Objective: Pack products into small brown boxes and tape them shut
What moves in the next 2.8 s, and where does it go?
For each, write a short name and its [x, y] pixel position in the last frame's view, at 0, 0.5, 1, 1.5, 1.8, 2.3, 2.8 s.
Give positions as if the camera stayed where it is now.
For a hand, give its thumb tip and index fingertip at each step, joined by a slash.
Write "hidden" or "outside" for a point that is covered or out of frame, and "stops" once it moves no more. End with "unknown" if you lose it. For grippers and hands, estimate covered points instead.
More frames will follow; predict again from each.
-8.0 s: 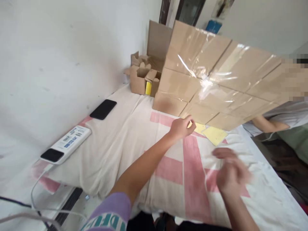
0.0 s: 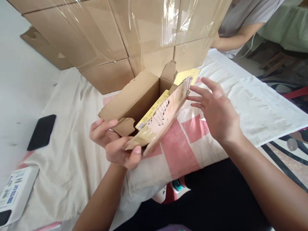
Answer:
small brown cardboard box: hidden [152, 118] [151, 122] [157, 114] [156, 115] [159, 116] [162, 120]
right hand: [212, 90]/[199, 81] [223, 86]/[202, 89] [199, 104]/[183, 99] [208, 103]/[206, 93] [195, 105]/[188, 99] [209, 100]/[209, 86] [201, 108]/[196, 99]

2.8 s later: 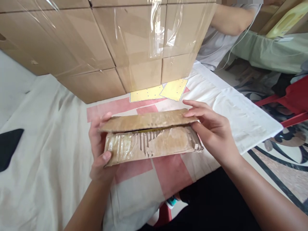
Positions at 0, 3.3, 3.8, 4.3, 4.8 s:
small brown cardboard box: [150, 136] hidden [142, 134] [124, 131] [124, 131]

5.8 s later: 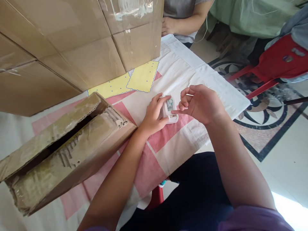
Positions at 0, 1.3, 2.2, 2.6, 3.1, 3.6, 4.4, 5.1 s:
white tape dispenser: [170, 110] [166, 107] stops
left hand: [167, 117]/[171, 98] [171, 116]/[161, 91] [170, 118]/[161, 89] [172, 116]/[160, 90] [171, 115]/[161, 92] stops
right hand: [188, 81]/[187, 95] [150, 85]/[160, 99] [172, 94]/[174, 112] [169, 103]/[174, 114] [168, 106]/[174, 112] [174, 105]/[179, 110] [166, 116]/[174, 124] [166, 118]/[174, 124]

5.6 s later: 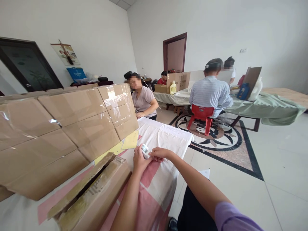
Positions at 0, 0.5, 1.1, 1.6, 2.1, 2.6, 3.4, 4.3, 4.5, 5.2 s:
small brown cardboard box: [96, 194] [96, 194] [96, 194] [96, 194] [96, 194] [96, 194] [96, 194] [101, 184] [99, 189] [100, 190]
left hand: [151, 155]/[143, 144] [151, 155]/[143, 144] [152, 154]/[144, 142] [153, 156]/[144, 142] [152, 157]/[144, 143] [152, 157]/[144, 142] [152, 157]/[143, 142] [102, 193]/[105, 192] [83, 207]/[86, 207] [80, 196]/[70, 204]

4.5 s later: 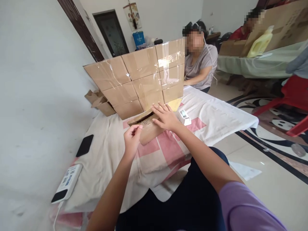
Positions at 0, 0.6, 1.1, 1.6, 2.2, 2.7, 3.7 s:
small brown cardboard box: [148, 125] [149, 126] [148, 125] [149, 125] [153, 133] [166, 115] [187, 88]
left hand: [141, 126]/[142, 128] [140, 122]/[135, 124] [140, 122]/[134, 120] [143, 122]/[138, 120] [143, 123]/[140, 124] [151, 128]/[152, 135] [166, 116]/[164, 124]
right hand: [154, 120]/[152, 109] [153, 123]/[152, 116] [153, 123]/[152, 116] [156, 124]/[158, 107] [164, 136]/[165, 111] unknown

